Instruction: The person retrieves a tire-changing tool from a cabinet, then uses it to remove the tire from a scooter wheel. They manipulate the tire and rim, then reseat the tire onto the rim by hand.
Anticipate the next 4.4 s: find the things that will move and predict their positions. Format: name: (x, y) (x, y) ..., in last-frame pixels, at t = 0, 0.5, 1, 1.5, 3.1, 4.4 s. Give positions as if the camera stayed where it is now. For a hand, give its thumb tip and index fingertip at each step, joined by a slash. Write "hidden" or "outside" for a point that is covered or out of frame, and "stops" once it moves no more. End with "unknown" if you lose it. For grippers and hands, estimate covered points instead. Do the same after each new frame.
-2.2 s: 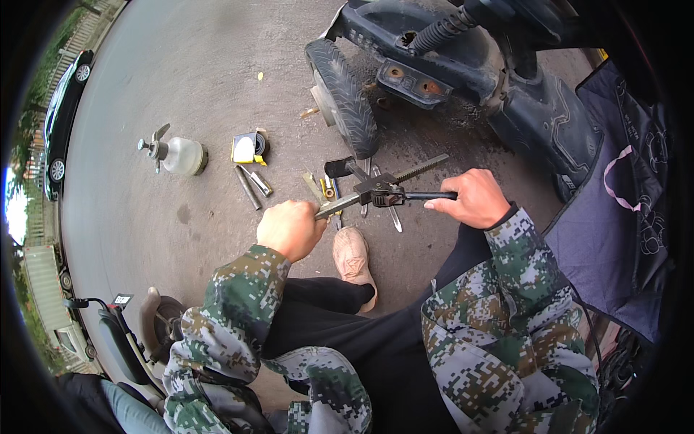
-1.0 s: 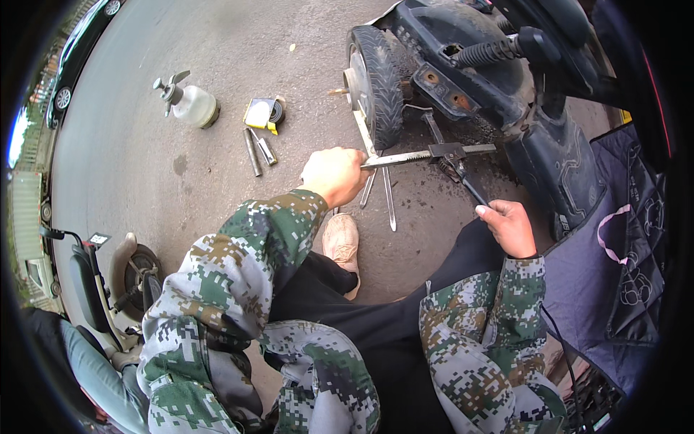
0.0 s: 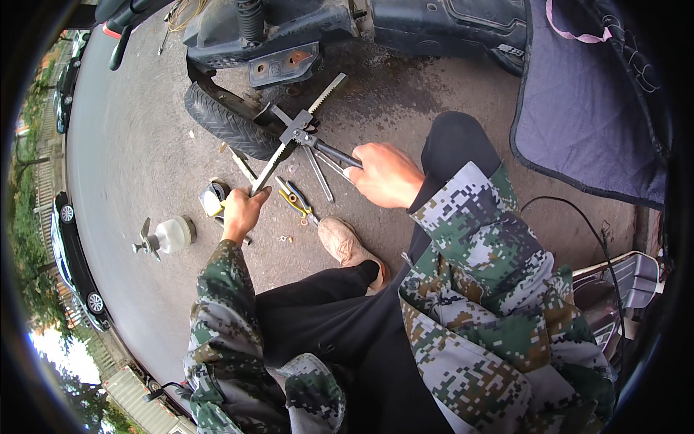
ratchet tire bead breaker with red knob: (297, 129) (290, 134) (291, 140) (280, 142) (266, 172) (277, 187)
left hand: (268, 190)/(258, 201) (263, 193)/(255, 202) (261, 197)/(254, 205) (254, 193)/(247, 206) (237, 208)/(232, 215) (194, 114)/(170, 127)
right hand: (354, 171)/(368, 175) (279, 225)/(296, 211) (344, 151)/(350, 163) (265, 238)/(287, 220) (273, 276)/(282, 264) (315, 282)/(320, 269)

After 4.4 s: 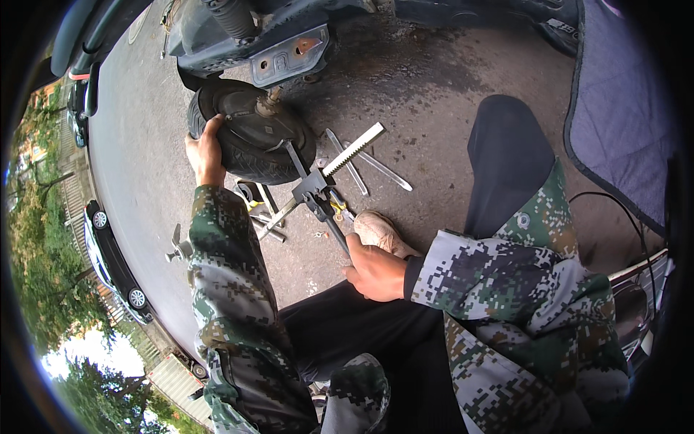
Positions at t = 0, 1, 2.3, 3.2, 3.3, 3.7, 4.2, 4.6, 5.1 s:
ratchet tire bead breaker with red knob: (311, 187) (317, 175) (318, 147) (312, 156) (315, 156) (315, 160) (320, 160) (347, 156) (324, 170)
left hand: (215, 119)/(194, 132) (295, 225)/(279, 221) (287, 204)/(280, 214) (285, 213)/(280, 221) (285, 212)/(279, 220) (290, 210)/(285, 217) (293, 214)/(287, 221) (269, 121)/(240, 133) (235, 103)/(222, 126)
right hand: (353, 282)/(358, 268) (357, 261)/(361, 247) (379, 197)/(373, 199) (312, 272)/(324, 271) (349, 253)/(357, 252) (302, 262)/(310, 256) (293, 262)/(304, 254) (331, 251)/(340, 246) (324, 265)/(334, 261)

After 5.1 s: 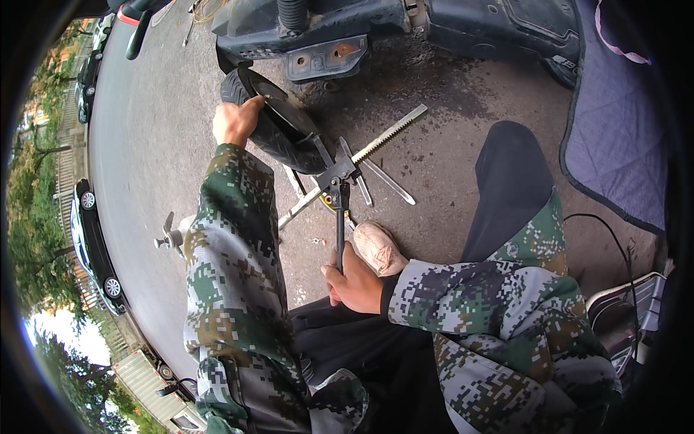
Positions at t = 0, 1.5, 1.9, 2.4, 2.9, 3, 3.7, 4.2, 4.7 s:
ratchet tire bead breaker with red knob: (336, 174) (330, 188) (327, 182) (355, 157) (377, 214) (380, 214) (449, 232) (428, 179) (375, 208)
scooter wheel with black tire: (276, 119) (275, 128) (277, 139) (277, 139) (277, 139) (277, 139) (277, 139) (296, 132) (304, 121)
left hand: (257, 99)/(240, 120) (302, 166)/(273, 168) (304, 219)/(286, 221) (298, 216)/(283, 224) (300, 236)/(281, 233) (305, 234)/(286, 230) (282, 171)/(252, 150) (336, 200)/(330, 216) (425, 230)/(449, 247)
right hand: (324, 269)/(334, 266) (337, 278)/(346, 268) (342, 273)/(348, 267) (428, 185)/(432, 177) (467, 230)/(474, 218) (455, 225)/(469, 216) (521, 283)/(526, 291) (477, 244)/(485, 257) (427, 271)/(430, 277)

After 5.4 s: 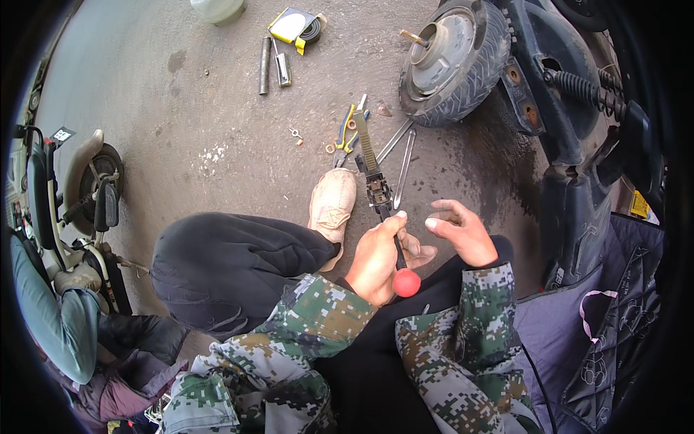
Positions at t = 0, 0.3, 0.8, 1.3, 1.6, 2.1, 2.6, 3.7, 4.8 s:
ratchet tire bead breaker with red knob: (376, 187) (393, 171) (423, 161) (426, 126) (421, 136) (426, 133) (415, 141) (407, 143) (378, 109)
left hand: (399, 211)/(405, 233) (410, 207)/(414, 235) (423, 226)/(408, 261) (437, 219)/(436, 248) (466, 231)/(464, 246) (412, 218)/(385, 244) (417, 229)/(395, 244) (382, 222)/(367, 236) (357, 176)/(358, 187)
right hand: (432, 222)/(432, 209) (408, 217)/(411, 221) (486, 193)/(496, 202) (483, 157)/(494, 167) (485, 158)/(496, 168) (489, 152)/(502, 163) (481, 156)/(492, 163) (468, 159)/(475, 166) (438, 144)/(442, 149)

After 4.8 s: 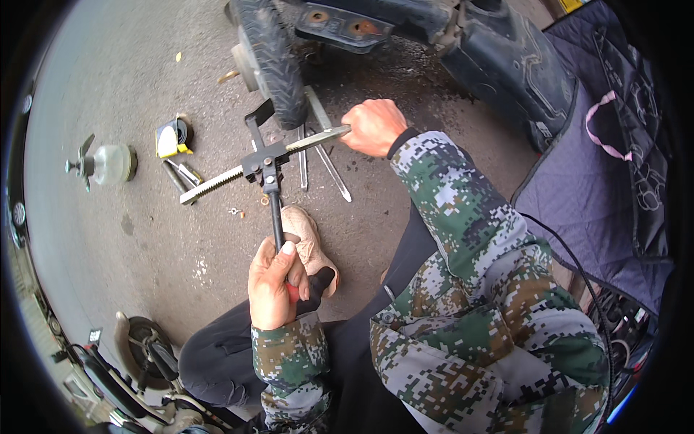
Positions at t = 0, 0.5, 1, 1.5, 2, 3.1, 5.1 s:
ratchet tire bead breaker with red knob: (266, 162) (232, 156) (243, 166) (272, 171) (308, 161) (304, 155) (227, 187)
left hand: (286, 237)/(298, 240) (255, 228)/(261, 231) (288, 236)/(296, 256) (352, 193)/(368, 210) (371, 226)/(368, 246) (384, 210)/(379, 229) (219, 251)/(202, 247)
right hand: (347, 133)/(356, 132) (307, 126)/(312, 124) (319, 123)/(324, 118) (347, 124)/(350, 121) (376, 119)/(389, 118) (371, 127)/(385, 125) (366, 140)/(374, 138)

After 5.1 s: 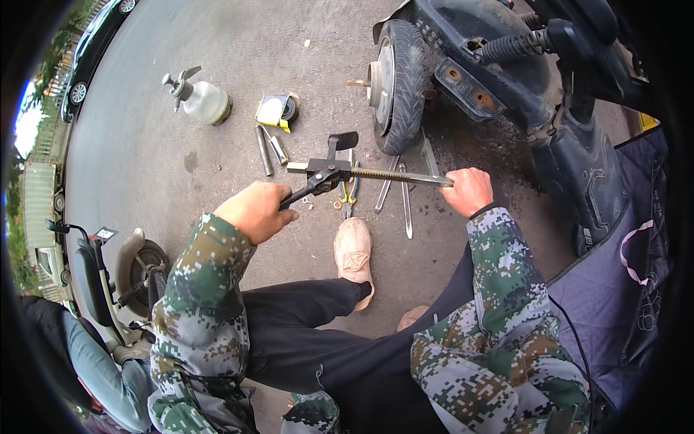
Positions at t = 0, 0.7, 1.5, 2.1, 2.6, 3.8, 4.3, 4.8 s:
ratchet tire bead breaker with red knob: (330, 171) (327, 188) (245, 255) (233, 223) (162, 133) stops
left hand: (297, 217)/(282, 208) (283, 232)/(272, 225) (265, 261)/(270, 266) (258, 217)/(260, 223) (229, 218)/(227, 207) outside outside outside
right hand: (443, 187)/(449, 188) (433, 241)/(447, 240) (451, 228)/(448, 208) (441, 227)/(440, 211) (450, 232)/(461, 190) (491, 195)/(508, 204) (390, 138)/(430, 184) (165, 83)/(171, 111)

